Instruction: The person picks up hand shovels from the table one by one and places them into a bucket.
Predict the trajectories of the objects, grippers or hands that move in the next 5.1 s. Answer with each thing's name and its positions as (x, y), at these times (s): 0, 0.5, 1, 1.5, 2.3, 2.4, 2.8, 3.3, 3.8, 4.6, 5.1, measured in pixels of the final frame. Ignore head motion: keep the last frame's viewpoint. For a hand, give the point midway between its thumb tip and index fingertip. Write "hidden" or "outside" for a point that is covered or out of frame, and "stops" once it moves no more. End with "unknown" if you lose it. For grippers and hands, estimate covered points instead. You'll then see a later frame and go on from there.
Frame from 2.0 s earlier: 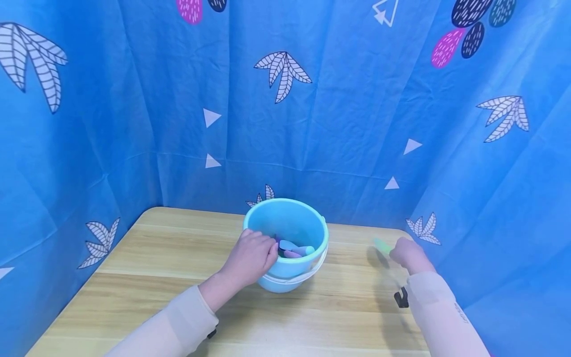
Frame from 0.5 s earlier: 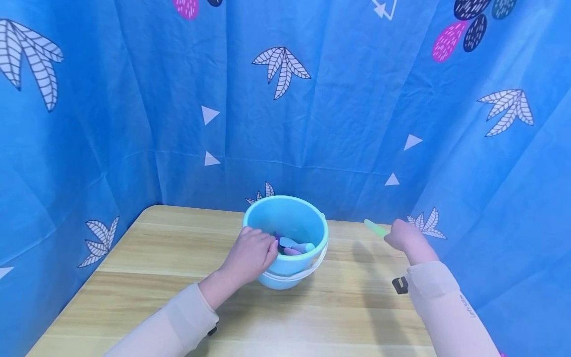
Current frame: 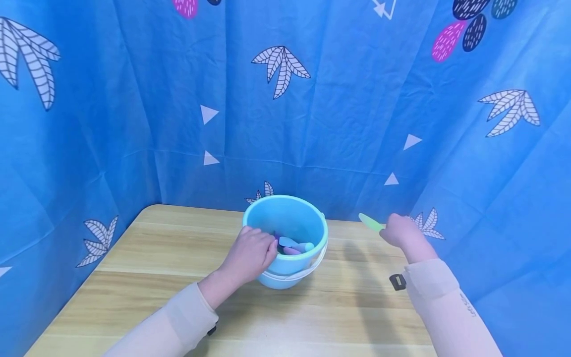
green hand shovel: (371, 222) (367, 219) (358, 215) (351, 214) (339, 213) (337, 213) (330, 214) (322, 217) (312, 219) (304, 223) (298, 223)
right hand: (384, 235) (380, 233) (376, 229) (370, 227) (361, 228) (359, 228) (353, 229) (345, 231) (333, 232) (324, 232) (314, 233)

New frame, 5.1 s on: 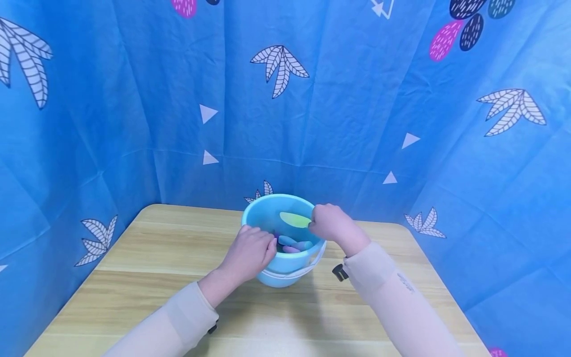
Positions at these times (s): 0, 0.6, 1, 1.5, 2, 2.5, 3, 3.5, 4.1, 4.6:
green hand shovel: (296, 220) (288, 224) (285, 226) (287, 230) (285, 234) (283, 235) stops
right hand: (312, 230) (302, 231) (298, 231) (296, 233) (293, 235) (291, 238) (292, 237) (289, 243) stops

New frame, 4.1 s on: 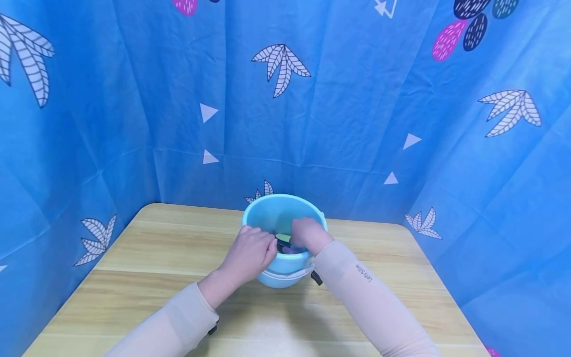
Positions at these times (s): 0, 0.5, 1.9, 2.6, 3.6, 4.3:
right hand: (287, 245) (290, 242) (297, 234) (294, 238) (290, 251) (291, 258)

